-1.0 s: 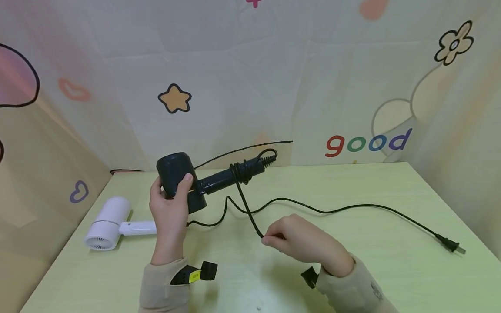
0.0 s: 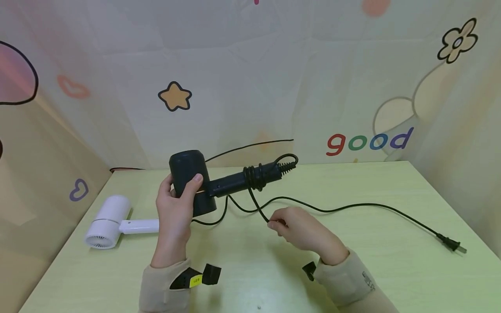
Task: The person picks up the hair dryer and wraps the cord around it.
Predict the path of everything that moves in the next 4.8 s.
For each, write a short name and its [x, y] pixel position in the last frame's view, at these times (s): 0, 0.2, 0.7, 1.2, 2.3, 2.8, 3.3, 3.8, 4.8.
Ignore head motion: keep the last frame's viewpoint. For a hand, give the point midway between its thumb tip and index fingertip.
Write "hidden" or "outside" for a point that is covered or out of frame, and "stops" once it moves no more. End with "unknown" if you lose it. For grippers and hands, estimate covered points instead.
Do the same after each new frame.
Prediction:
black hair dryer: [214, 187] [219, 190] [223, 193] [228, 201] [235, 225] [238, 232] [238, 231] [232, 221] [225, 198]
left hand: [196, 171] [202, 172] [206, 173] [213, 176] [227, 189] [233, 194] [234, 194] [229, 188] [213, 173]
right hand: [270, 224] [271, 223] [279, 212] unknown

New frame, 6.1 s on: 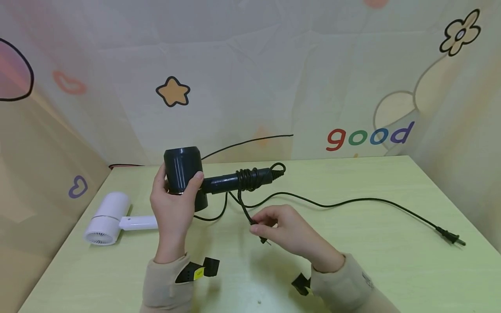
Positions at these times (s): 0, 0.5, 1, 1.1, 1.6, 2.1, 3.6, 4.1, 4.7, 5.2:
black hair dryer: [207, 184] [209, 185] [212, 186] [215, 187] [229, 191] [234, 194] [261, 228] [301, 206] [356, 182] [408, 156]
left hand: [192, 165] [193, 165] [195, 165] [198, 166] [213, 168] [217, 170] [262, 193] [296, 182] [308, 176] [264, 205]
right hand: [253, 221] [252, 223] [255, 210] [257, 206] [262, 200] [268, 195] [282, 226] [305, 220] [354, 194] [398, 173]

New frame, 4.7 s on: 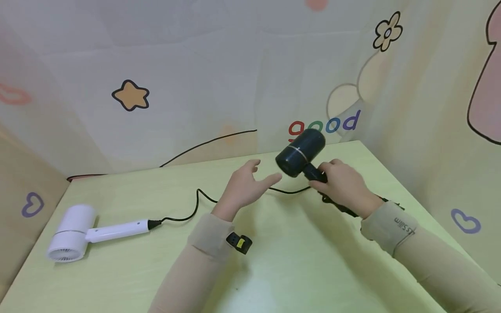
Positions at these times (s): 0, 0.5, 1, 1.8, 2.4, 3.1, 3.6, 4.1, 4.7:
black hair dryer: [311, 169] [353, 142] [359, 149] [347, 153] [347, 155] stops
left hand: [270, 167] [232, 199] [130, 198] [85, 224] [81, 224] [84, 221] [87, 218] [88, 223] [90, 223]
right hand: [313, 179] [349, 157] [356, 163] [346, 164] [347, 149] [294, 152] [223, 183] [207, 199] [216, 207]

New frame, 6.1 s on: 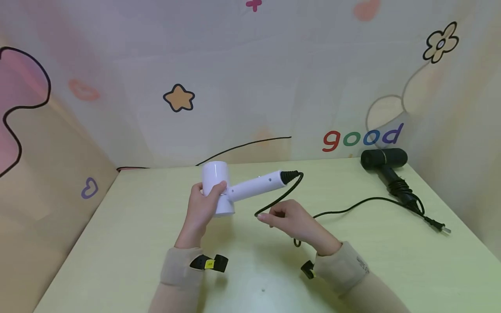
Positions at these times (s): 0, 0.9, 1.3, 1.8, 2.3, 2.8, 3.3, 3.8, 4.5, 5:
white hair dryer: hidden [233, 214] [235, 222] [239, 223] [233, 213] [224, 198] [220, 194] [216, 192] stops

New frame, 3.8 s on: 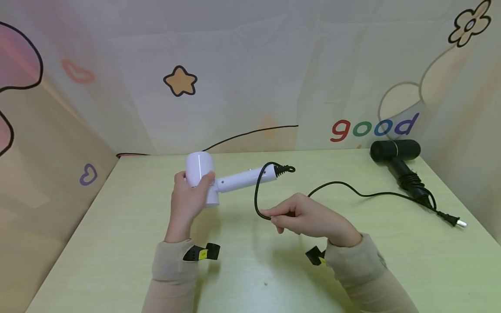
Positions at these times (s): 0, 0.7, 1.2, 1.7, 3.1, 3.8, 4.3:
white hair dryer: [219, 183] [216, 183] [216, 186] [216, 188] [217, 210] [217, 202] [214, 188]
right hand: [267, 214] [266, 218] [271, 213] [275, 205] [291, 178] [294, 176] [287, 186]

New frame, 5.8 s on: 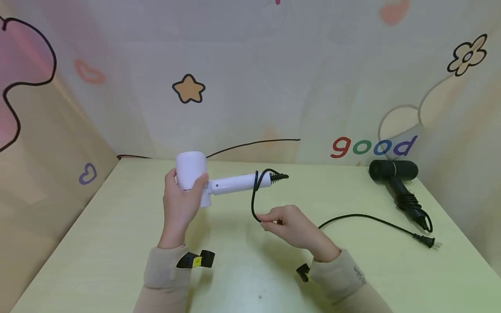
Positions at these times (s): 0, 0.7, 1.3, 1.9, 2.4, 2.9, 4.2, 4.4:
white hair dryer: [211, 185] [216, 187] [216, 188] [220, 191] [223, 197] [228, 206] [228, 206] [228, 201]
left hand: [198, 170] [203, 171] [206, 171] [210, 173] [215, 175] [223, 180] [225, 179] [221, 175]
right hand: [261, 217] [276, 201] [281, 197] [285, 200] [287, 195] [287, 192] [287, 199] [285, 203]

